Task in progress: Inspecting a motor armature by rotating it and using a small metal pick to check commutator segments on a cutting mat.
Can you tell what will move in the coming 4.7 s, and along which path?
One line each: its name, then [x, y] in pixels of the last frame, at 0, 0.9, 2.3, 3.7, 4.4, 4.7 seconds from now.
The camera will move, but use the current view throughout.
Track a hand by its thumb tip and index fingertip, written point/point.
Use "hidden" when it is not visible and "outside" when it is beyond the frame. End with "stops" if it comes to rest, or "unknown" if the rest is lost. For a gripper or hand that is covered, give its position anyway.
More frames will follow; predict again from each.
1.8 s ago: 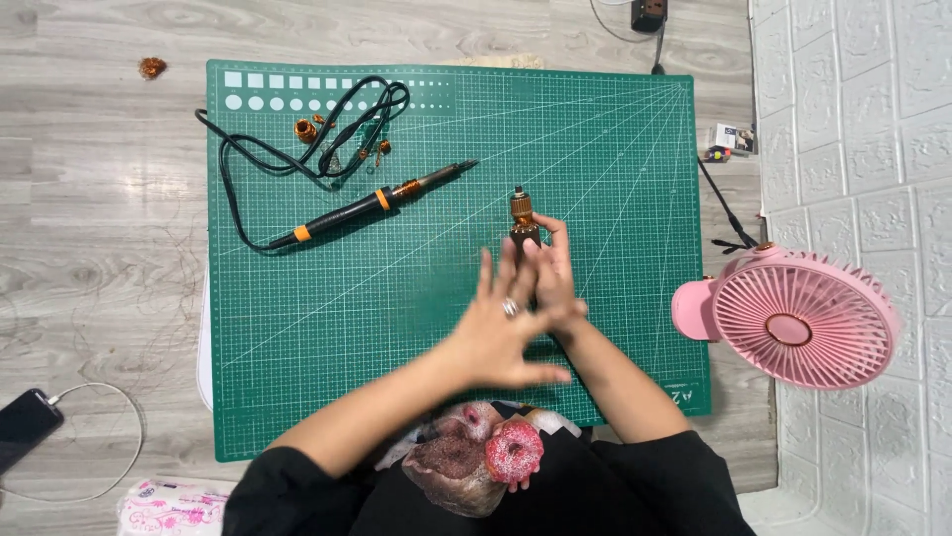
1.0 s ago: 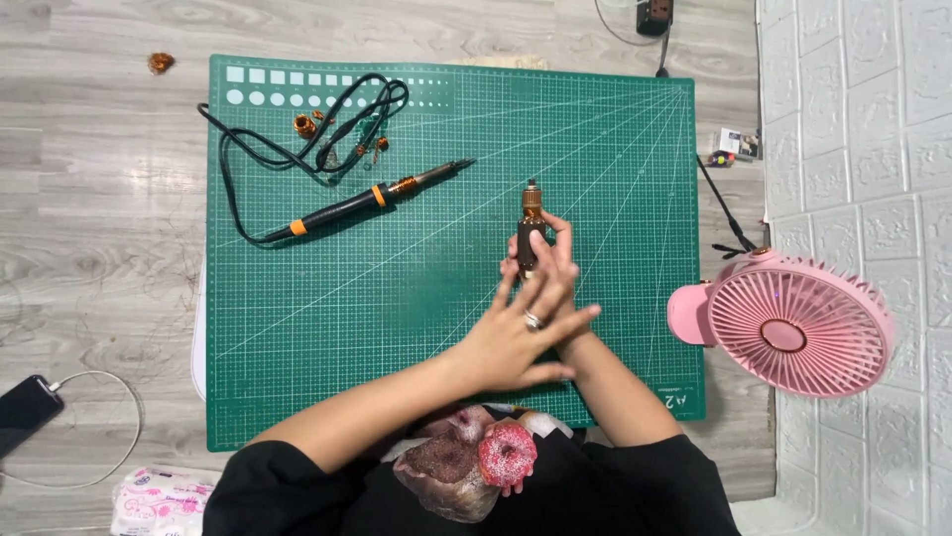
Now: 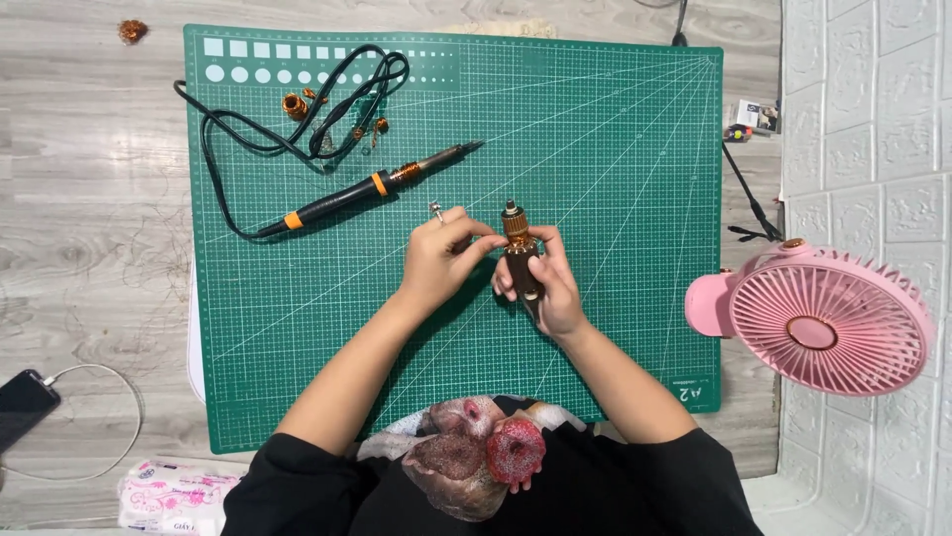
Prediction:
motor armature with copper windings: [521, 259] [507, 274] [512, 260] [505, 280] [500, 249] [500, 262]
left hand: [501, 237]/[494, 238] [499, 278]/[510, 248] [488, 243]/[488, 237] [493, 278]/[509, 261] [488, 244]/[494, 231] [488, 248]/[492, 236]
right hand: [536, 256]/[528, 230] [527, 280]/[481, 246] [512, 265]/[513, 253] [526, 280]/[478, 264] [487, 272]/[506, 248] [495, 277]/[493, 258]

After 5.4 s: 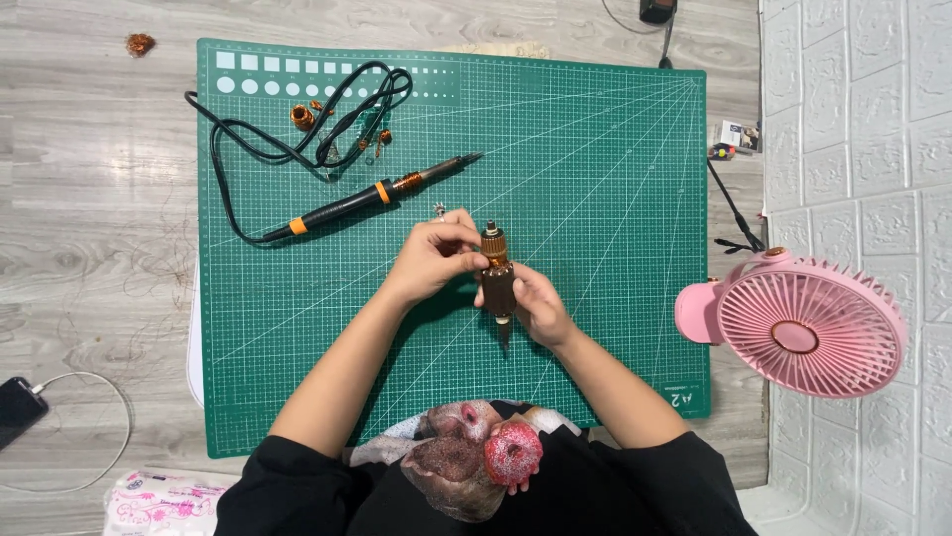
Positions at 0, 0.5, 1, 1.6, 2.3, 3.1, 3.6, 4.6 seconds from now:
motor armature with copper windings: [497, 278] [495, 278] [491, 257] [498, 268] [506, 261] [508, 260] [513, 261] [509, 280]
left hand: [493, 268]/[492, 250] [492, 289]/[499, 262] [492, 258]/[487, 237] [485, 255]/[487, 245] [482, 253]/[487, 244] [482, 253]/[492, 244] [483, 245]/[485, 240] [495, 273]/[506, 253]
right hand: [515, 278]/[485, 270] [509, 278]/[485, 262] [476, 289]/[500, 256] [496, 289]/[497, 264] [520, 271]/[497, 255] [530, 264]/[493, 256] [534, 258]/[488, 257] [532, 265]/[483, 294]

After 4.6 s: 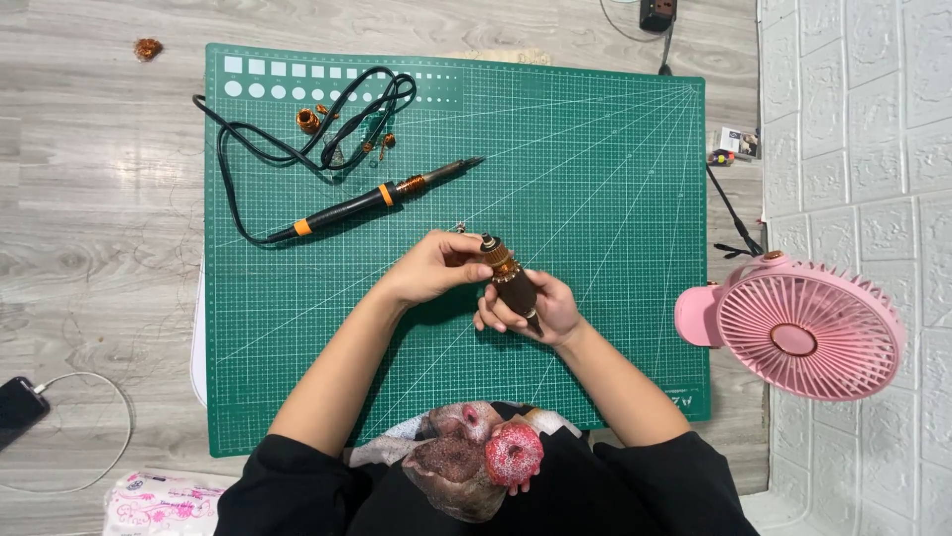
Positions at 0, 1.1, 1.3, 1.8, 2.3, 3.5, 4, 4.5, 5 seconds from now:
motor armature with copper windings: [510, 281] [504, 266] [504, 260] [505, 271] [506, 269] [533, 269] [530, 279] [529, 287] [530, 289]
left hand: [496, 274]/[507, 254] [495, 262]/[503, 244] [494, 260]/[501, 244] [494, 267]/[496, 252] [493, 258]/[480, 261] [495, 260]/[444, 286] [500, 261]/[458, 273] [509, 275]/[518, 259] [507, 275]/[519, 263]
right hand: [532, 267]/[484, 295] [507, 287]/[507, 243] [482, 290]/[504, 248] [495, 287]/[499, 262] [518, 268]/[492, 262] [551, 265]/[509, 263] [555, 270]/[502, 282] [553, 267]/[509, 304] [551, 267]/[519, 310]

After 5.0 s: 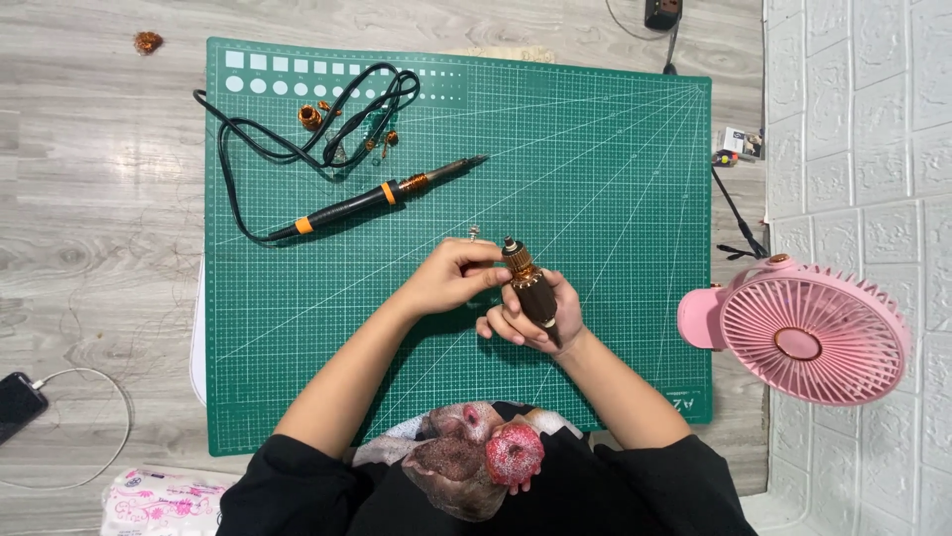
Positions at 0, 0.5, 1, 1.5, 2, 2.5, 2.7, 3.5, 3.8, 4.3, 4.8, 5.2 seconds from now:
motor armature with copper windings: [531, 289] [530, 278] [529, 285] [509, 281] [500, 259] [505, 265] [505, 269] [512, 263] [519, 261] [522, 266] [519, 273] [508, 283]
left hand: [508, 274]/[520, 263] [507, 269]/[522, 264] [513, 279]/[524, 262] [507, 287]/[513, 264] [496, 258]/[497, 242] [495, 259]/[493, 247] [493, 265]/[489, 252] [496, 255]/[492, 247] [493, 244]/[493, 242] [499, 254]/[499, 251] [497, 262]/[503, 244] [493, 276]/[504, 259]
right hand: [553, 266]/[520, 310] [550, 260]/[518, 299] [548, 264]/[515, 308] [528, 270]/[492, 259] [479, 290]/[496, 251] [502, 280]/[500, 255] [511, 283]/[500, 261] [527, 272]/[503, 257] [540, 261]/[500, 256] [548, 260]/[495, 260] [542, 261]/[489, 276] [534, 270]/[473, 289]

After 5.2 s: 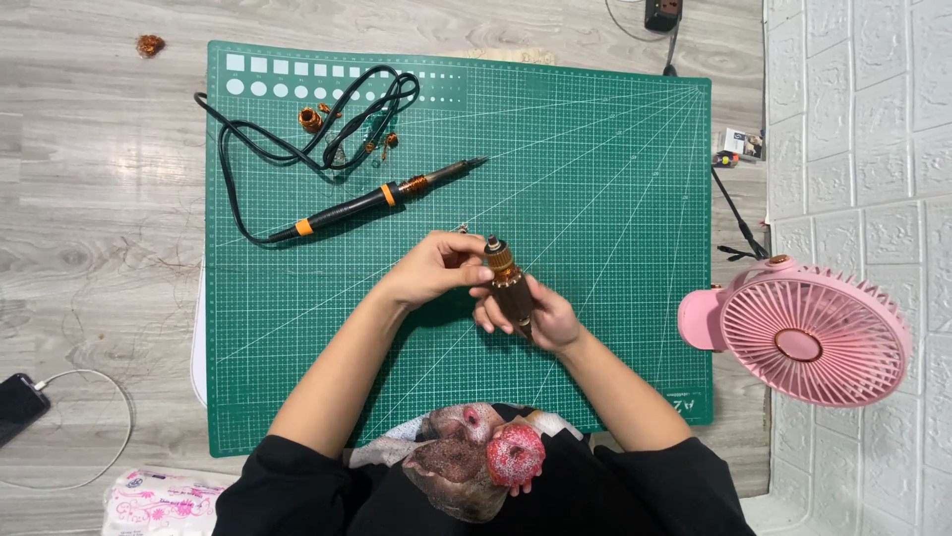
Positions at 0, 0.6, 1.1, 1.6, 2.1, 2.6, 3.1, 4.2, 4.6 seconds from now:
motor armature with copper windings: [507, 284] [498, 322] [501, 301] [501, 261] [515, 256] [512, 259] [508, 263] [513, 262] [504, 272]
left hand: [492, 277]/[503, 260] [483, 323]/[513, 310] [491, 309]/[514, 290] [495, 263]/[508, 238] [487, 240]/[488, 236] [488, 241]/[489, 243] [486, 246]/[488, 249] [493, 244]/[498, 225] [493, 260]/[513, 243]
right hand: [533, 271]/[473, 290] [520, 311]/[473, 324] [520, 288]/[494, 292] [483, 290]/[502, 257] [510, 272]/[507, 254] [520, 277]/[495, 257] [523, 275]/[490, 262] [538, 267]/[503, 244] [527, 275]/[492, 247]

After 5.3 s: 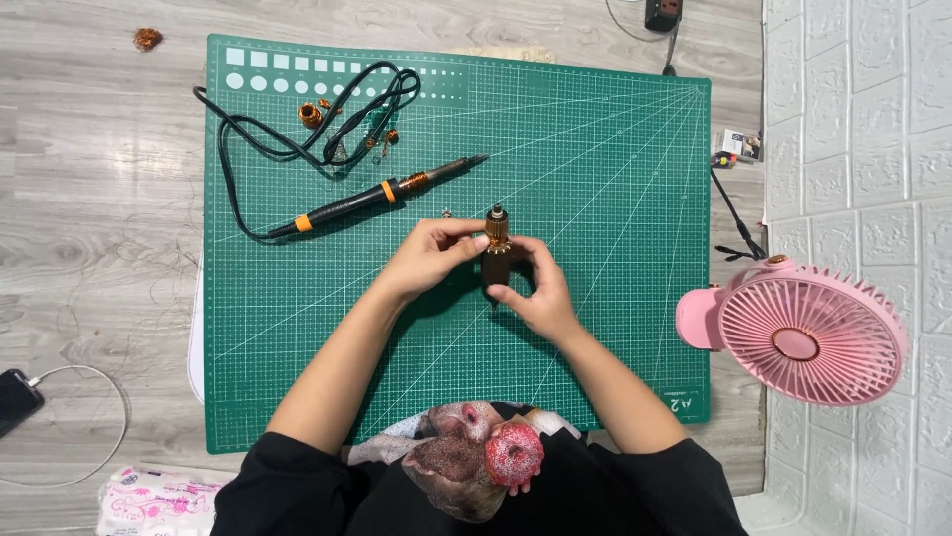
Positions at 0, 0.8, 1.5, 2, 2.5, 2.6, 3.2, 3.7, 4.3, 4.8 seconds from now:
motor armature with copper windings: [497, 255] [507, 255] [514, 258] [510, 265] [507, 284] [504, 296] [483, 346] [503, 301] [509, 251] [512, 253]
left hand: [488, 246]/[499, 225] [489, 238]/[492, 233] [489, 237]/[493, 240] [488, 250]/[496, 232] [488, 273]/[509, 259] [487, 285]/[509, 274] [476, 353]/[507, 344] [491, 315]/[519, 292] [502, 266]/[506, 229] [501, 262]/[508, 236]
right hand: [488, 288]/[505, 241] [520, 273]/[508, 250] [534, 271]/[509, 246] [528, 274]/[496, 248] [529, 287]/[484, 280] [523, 296]/[479, 288] [511, 332]/[485, 334] [521, 294]/[501, 280] [493, 273]/[521, 238] [494, 272]/[522, 243]

